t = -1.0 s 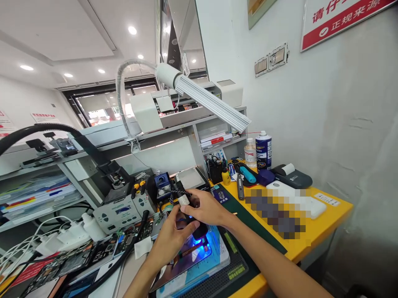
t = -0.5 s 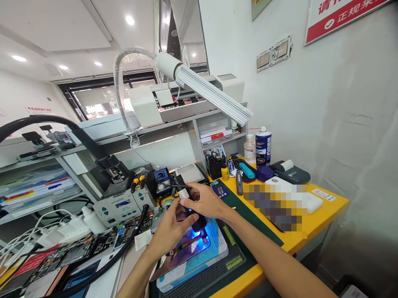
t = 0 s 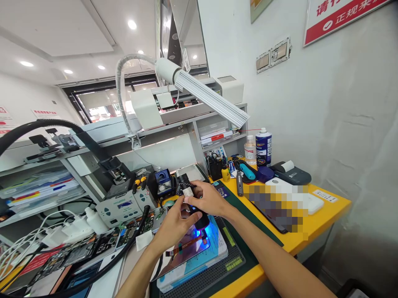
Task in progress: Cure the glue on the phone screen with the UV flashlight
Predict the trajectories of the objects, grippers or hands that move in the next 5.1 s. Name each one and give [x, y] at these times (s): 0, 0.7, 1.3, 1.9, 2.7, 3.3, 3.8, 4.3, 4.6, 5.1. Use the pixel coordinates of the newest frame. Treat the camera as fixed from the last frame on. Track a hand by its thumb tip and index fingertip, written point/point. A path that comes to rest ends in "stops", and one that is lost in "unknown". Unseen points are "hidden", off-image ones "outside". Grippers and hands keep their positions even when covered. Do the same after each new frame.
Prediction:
black UV flashlight: [193, 202] [193, 198] [191, 194] [189, 195] [186, 200] [188, 204] [180, 205] [174, 213] [176, 218] [183, 210]
left hand: [200, 211]/[197, 201] [199, 207]/[197, 198] [195, 208]/[190, 191] [195, 209]/[190, 190] [193, 214]/[187, 195] [193, 217]/[188, 200] [190, 214]/[181, 196] [184, 221]/[175, 210] [187, 227]/[178, 215] [191, 224]/[182, 204]
right hand: [185, 197]/[184, 190] [187, 192]/[189, 187] [186, 193]/[187, 175] [186, 196]/[185, 175] [182, 202]/[182, 183] [181, 203]/[180, 187] [182, 199]/[182, 183] [185, 193]/[185, 182] [184, 196]/[183, 186] [189, 222]/[174, 198]

